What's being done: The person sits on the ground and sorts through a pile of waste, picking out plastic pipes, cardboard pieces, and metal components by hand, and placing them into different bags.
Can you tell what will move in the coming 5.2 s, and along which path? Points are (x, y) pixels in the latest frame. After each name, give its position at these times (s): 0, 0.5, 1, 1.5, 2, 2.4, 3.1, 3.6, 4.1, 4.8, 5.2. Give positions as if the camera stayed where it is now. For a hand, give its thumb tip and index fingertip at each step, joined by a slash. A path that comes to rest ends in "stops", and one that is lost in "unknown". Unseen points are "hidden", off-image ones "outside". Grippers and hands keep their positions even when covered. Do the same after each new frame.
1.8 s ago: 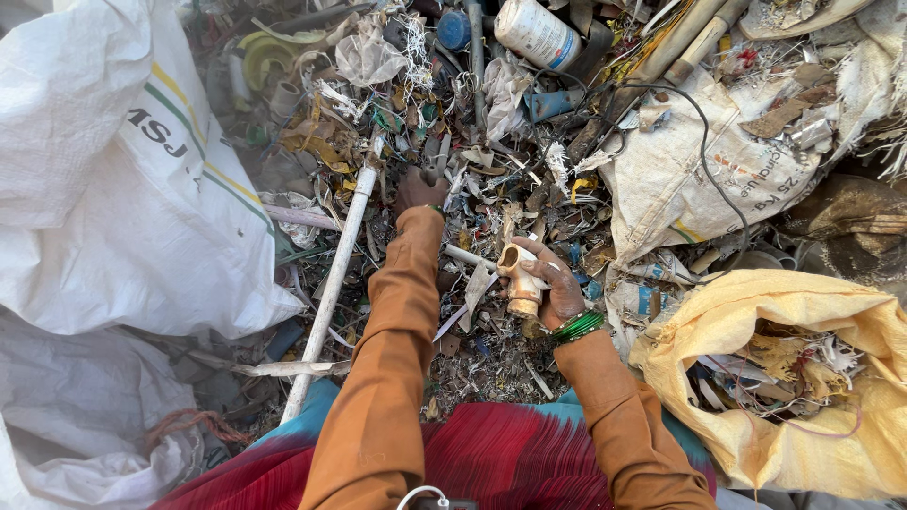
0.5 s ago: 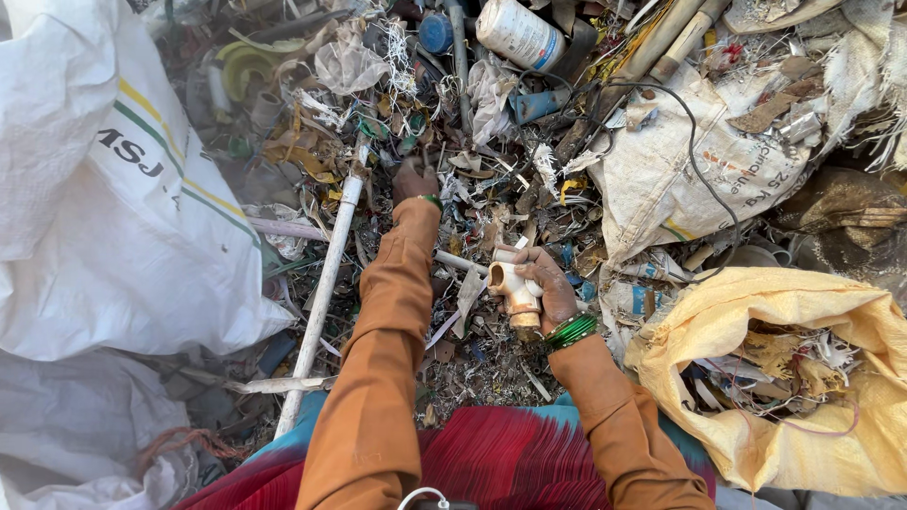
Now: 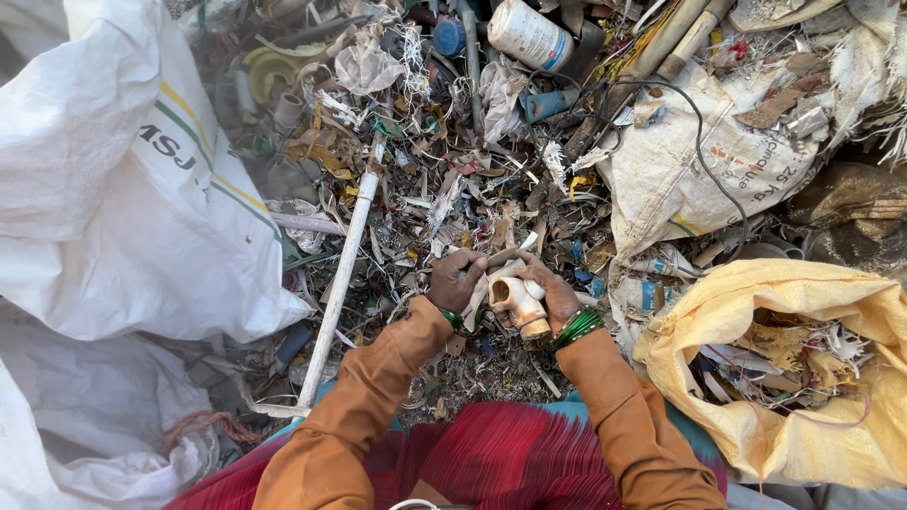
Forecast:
white PVC tee fitting: (519, 305) (519, 303) (522, 299) (526, 326) (565, 498) outside hidden hidden hidden hidden hidden
small grey-brown plastic stick: (497, 258) (513, 254) (516, 250) (523, 273) (579, 448) outside hidden hidden hidden hidden hidden
small cream plastic piece: hidden hidden (438, 176) (419, 246) hidden hidden outside outside outside hidden hidden
left hand: (487, 263)/(487, 262) (430, 144)/(420, 149) (442, 178)/(428, 170) (422, 246)/(417, 231) (330, 289)/(304, 260) (394, 375)/(407, 378) outside outside outside (389, 371)/(387, 349) (394, 362)/(385, 347)
right hand: (520, 267)/(501, 256) (520, 266)/(509, 255) (529, 264)/(521, 250) (547, 288)/(538, 274) (613, 472)/(561, 427) outside outside outside outside outside (536, 357)/(540, 333)

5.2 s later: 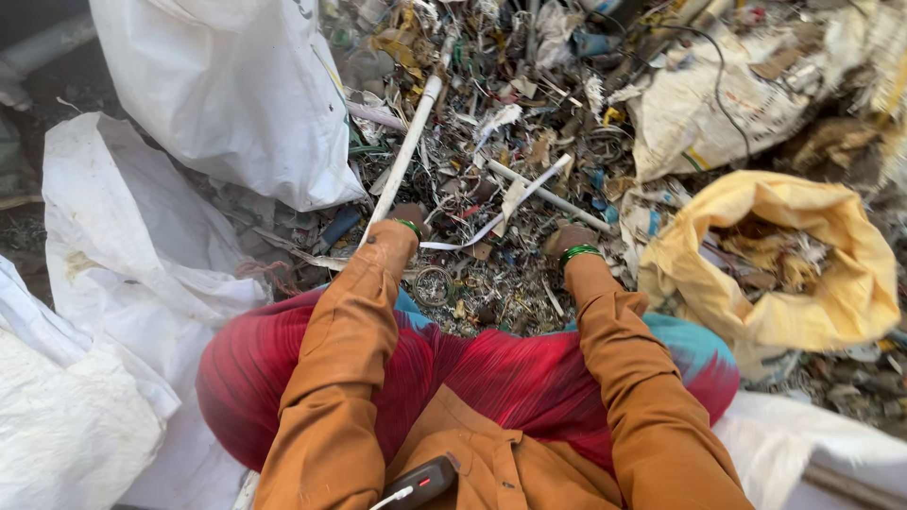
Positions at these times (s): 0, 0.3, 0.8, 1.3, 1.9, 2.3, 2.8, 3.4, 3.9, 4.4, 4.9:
short grey-white pipe: (550, 197) (550, 197) (583, 166) (567, 130) (596, 100) stops
bunch of flat white plastic scraps: (512, 201) (512, 201) (512, 201) (514, 176) (575, 176) (572, 178) (573, 187) (576, 196) (570, 206) (563, 214) (531, 215)
long thin white plastic strip: (499, 218) (499, 218) (499, 218) (499, 218) (499, 218) (481, 218) (533, 202) stops
left hand: (426, 229)/(419, 218) (446, 199)/(441, 187) (452, 149)/(448, 158) (493, 178)/(497, 177) (461, 181)/(445, 176) (480, 244)/(482, 213) (439, 183)/(421, 182) (446, 191)/(442, 183) (426, 188)/(428, 185) (448, 182)/(440, 181) (519, 191)/(519, 190)
right hand: (554, 240)/(560, 222) (548, 210)/(551, 172) (562, 180)/(571, 169) (539, 175)/(555, 139) (567, 165)/(577, 160) (562, 167)/(572, 162) (572, 153)/(580, 166) (564, 162)/(571, 156) (555, 176)/(563, 167) (546, 181)/(554, 170) (520, 182)/(526, 175)

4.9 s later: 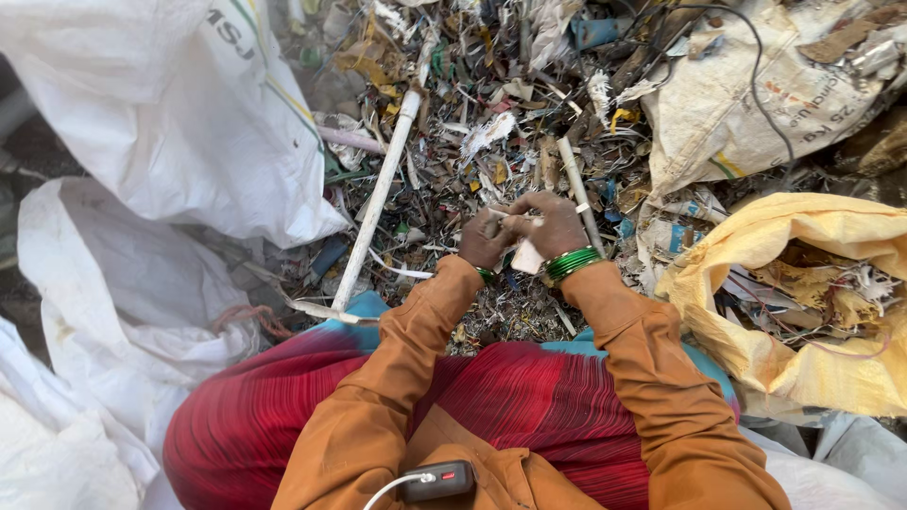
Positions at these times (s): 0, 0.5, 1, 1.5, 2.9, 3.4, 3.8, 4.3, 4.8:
bunch of flat white plastic scraps: (529, 254) (613, 199) (596, 226) (593, 226) (531, 240) (562, 242) (570, 240) (579, 238) (582, 232)
left hand: (514, 224)/(515, 221) (467, 206)/(465, 206) (439, 197)/(438, 197) (417, 182)/(403, 168) (417, 165)/(406, 160) (415, 161)/(400, 147) (466, 162)/(458, 147) (469, 174)/(471, 157) (481, 138)/(475, 140)
right hand: (509, 224)/(518, 214) (624, 150)/(613, 151) (591, 175)/(578, 179) (590, 172)/(580, 174) (513, 209)/(519, 213) (538, 204)/(545, 208) (549, 201)/(553, 205) (558, 196)/(563, 204) (564, 192)/(568, 200)

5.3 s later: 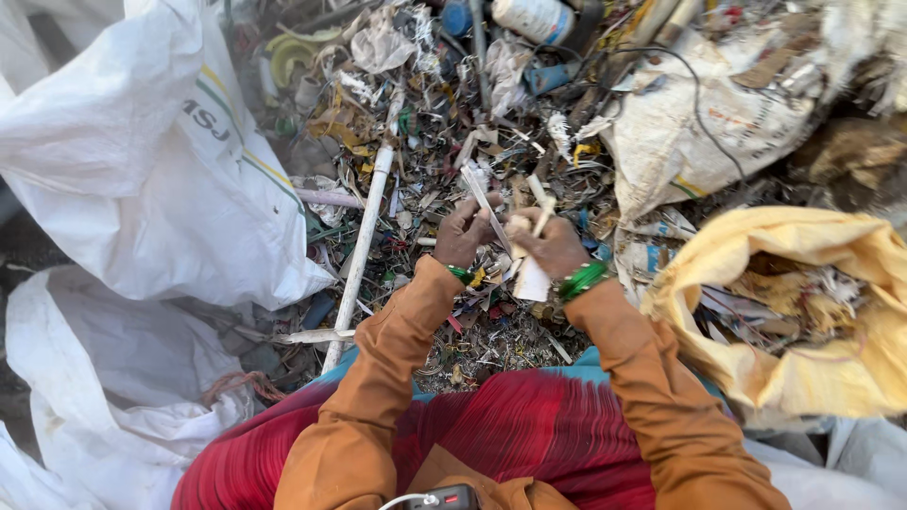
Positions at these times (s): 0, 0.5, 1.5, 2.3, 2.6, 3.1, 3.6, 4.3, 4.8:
bunch of flat white plastic scraps: (531, 265) (588, 313) hidden hidden hidden hidden hidden hidden hidden
bunch of beige plastic slivers: hidden hidden hidden hidden hidden (396, 341) (561, 288) stops
left hand: (485, 210)/(495, 196) (426, 227)/(433, 222) (399, 389)/(393, 350) (362, 386)/(350, 359) (353, 387)/(343, 352) (355, 382)/(345, 351) (365, 380)/(354, 355) (373, 376)/(361, 345) (383, 377)/(373, 352)
right hand: (512, 234)/(511, 222) (596, 271)/(592, 262) (523, 491)/(545, 424) (428, 260)/(419, 249) (424, 265)/(409, 249) (411, 330)/(401, 319) (577, 245)/(561, 243) (428, 286)/(432, 283) (546, 283)/(549, 280)

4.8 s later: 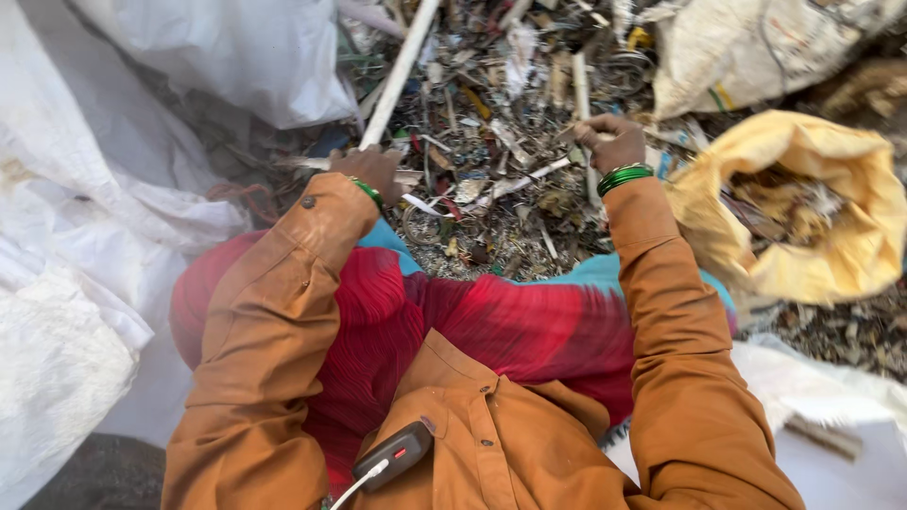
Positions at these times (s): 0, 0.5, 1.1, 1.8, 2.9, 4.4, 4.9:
short grey-white pipe: (584, 113) (584, 113) (584, 113) (584, 113) (532, 109) (476, 191) (518, 211)
long thin white plastic strip: (503, 188) (503, 188) (503, 188) (434, 165) (414, 227) stops
bunch of beige plastic slivers: (584, 133) outside hidden hidden hidden hidden hidden
left hand: (399, 188)/(391, 166) (414, 191)/(418, 156) (403, 203)/(402, 170) (411, 203)/(412, 175) (408, 200)/(397, 177) (403, 200)/(391, 179) (403, 198)/(389, 181)
right hand: (573, 130)/(574, 129) outside (551, 217)/(572, 191) (428, 196)/(428, 164) (526, 115)/(524, 109) (484, 215)/(484, 213) (508, 223)/(510, 221)

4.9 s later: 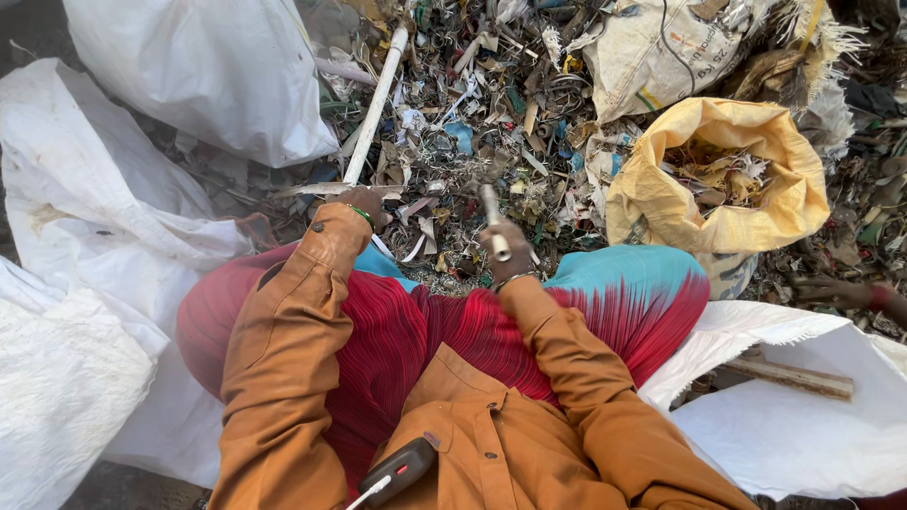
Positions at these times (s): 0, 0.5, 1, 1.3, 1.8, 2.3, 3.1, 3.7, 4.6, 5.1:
short grey-white pipe: (493, 220) (485, 169) (476, 168) (457, 171) (502, 127) (427, 155) (436, 106) stops
small off-white scrap: hidden hidden hidden hidden hidden hidden hidden hidden (413, 168) (558, 139)
left hand: (388, 219)/(374, 207) (383, 224)/(372, 207) (384, 226)/(373, 209) (383, 223)/(372, 208) (383, 222)/(372, 206) (383, 217)/(377, 198) (395, 225)/(391, 204) (398, 228)/(393, 206) (407, 181)/(410, 148) (487, 202)/(483, 189)
right hand: (485, 230)/(487, 229) (480, 184)/(482, 185) (471, 191)/(469, 192) (470, 195)/(465, 194) (498, 158)/(496, 157) (435, 202)/(420, 188) (491, 159)/(489, 151) (479, 116)/(480, 109) (426, 164)/(422, 158) (549, 147)/(568, 137)

